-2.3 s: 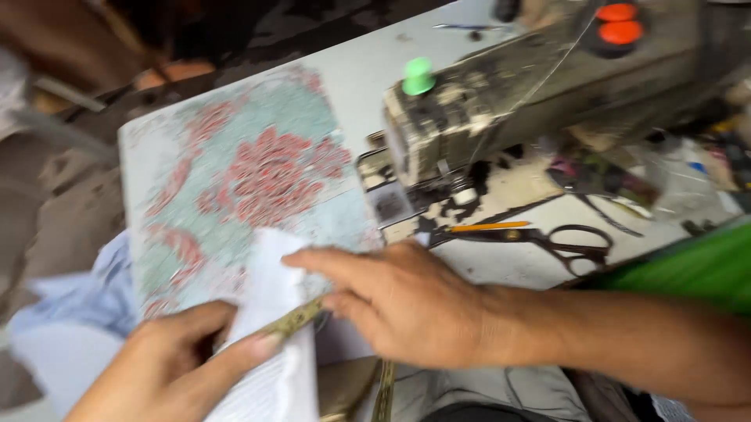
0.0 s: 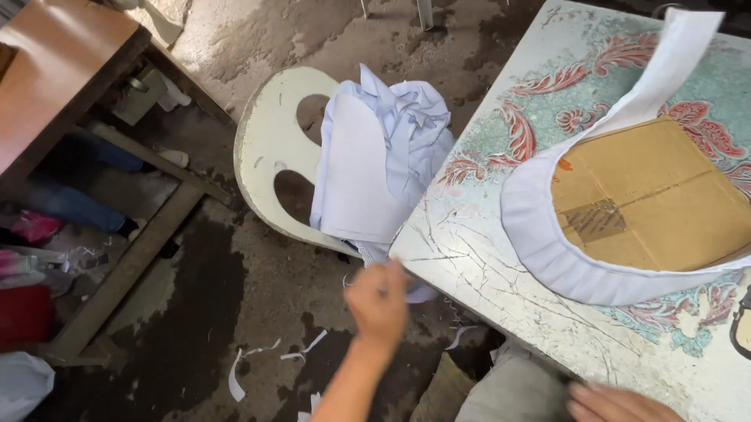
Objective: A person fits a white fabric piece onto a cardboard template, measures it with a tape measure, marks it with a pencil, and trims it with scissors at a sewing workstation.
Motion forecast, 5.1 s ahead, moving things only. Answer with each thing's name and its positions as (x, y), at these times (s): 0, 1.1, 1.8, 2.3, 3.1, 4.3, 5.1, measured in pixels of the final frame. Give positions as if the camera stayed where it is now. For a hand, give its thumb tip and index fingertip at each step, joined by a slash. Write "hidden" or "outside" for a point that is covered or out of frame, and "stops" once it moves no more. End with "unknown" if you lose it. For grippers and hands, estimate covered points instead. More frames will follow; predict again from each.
bluish-white garment: (405, 135) (414, 151) (357, 27) outside (696, 333) (642, 287) (627, 290)
left hand: (398, 261)/(399, 284) (416, 106)/(417, 111) outside unknown
right hand: (559, 421)/(540, 379) (440, 254)/(440, 232) (433, 281)/(429, 242) (470, 277)/(486, 231) outside outside outside

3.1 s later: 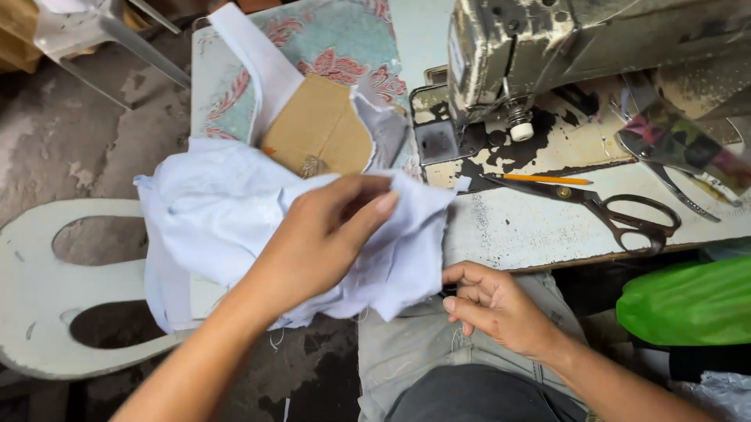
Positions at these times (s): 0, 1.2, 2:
bluish-white garment: (282, 229) (291, 212) (303, 219)
dark tailor's scissors: (589, 204) (589, 204) (571, 208)
left hand: (392, 201)/(396, 192) (333, 268)/(344, 276) (358, 243)/(348, 221)
right hand: (445, 305)/(438, 288) (388, 256)/(392, 256) (531, 195)/(509, 191)

